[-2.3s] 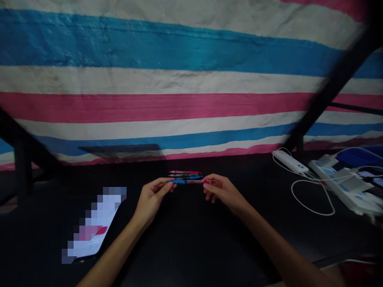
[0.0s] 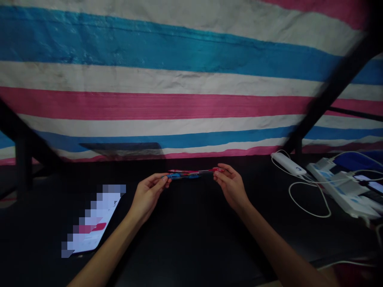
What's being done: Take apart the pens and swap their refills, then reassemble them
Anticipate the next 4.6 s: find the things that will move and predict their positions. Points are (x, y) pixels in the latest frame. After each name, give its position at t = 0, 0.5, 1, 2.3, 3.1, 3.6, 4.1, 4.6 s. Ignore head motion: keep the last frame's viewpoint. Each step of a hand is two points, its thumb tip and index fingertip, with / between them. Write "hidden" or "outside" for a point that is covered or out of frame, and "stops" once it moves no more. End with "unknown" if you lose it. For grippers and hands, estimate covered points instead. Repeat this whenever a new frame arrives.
blue pen grip section with refill: (174, 175) (173, 175) (174, 176) (179, 181) (179, 183) (179, 182) stops
clear pen barrel with red end: (209, 171) (210, 170) (209, 171) (199, 182) (198, 185) (198, 185) (198, 184) (195, 185)
left hand: (168, 179)/(169, 174) (168, 179)/(168, 174) (169, 179)/(169, 174) (175, 184)/(176, 179) stops
right hand: (217, 172)/(220, 165) (217, 171)/(221, 164) (216, 172)/(220, 165) (206, 179)/(206, 178) (206, 178)/(205, 192) (205, 180)/(202, 176) (201, 188)/(203, 173) (203, 184)/(200, 183)

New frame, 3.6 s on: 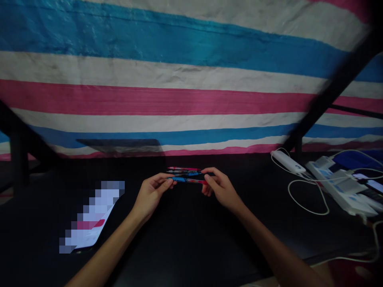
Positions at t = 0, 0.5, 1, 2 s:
left hand: (174, 181)/(175, 176) (173, 180)/(175, 176) (173, 181)/(173, 176) (174, 181)/(176, 185)
right hand: (205, 177)/(202, 173) (201, 186)/(203, 170) (202, 181)/(200, 181) (199, 191)/(195, 187)

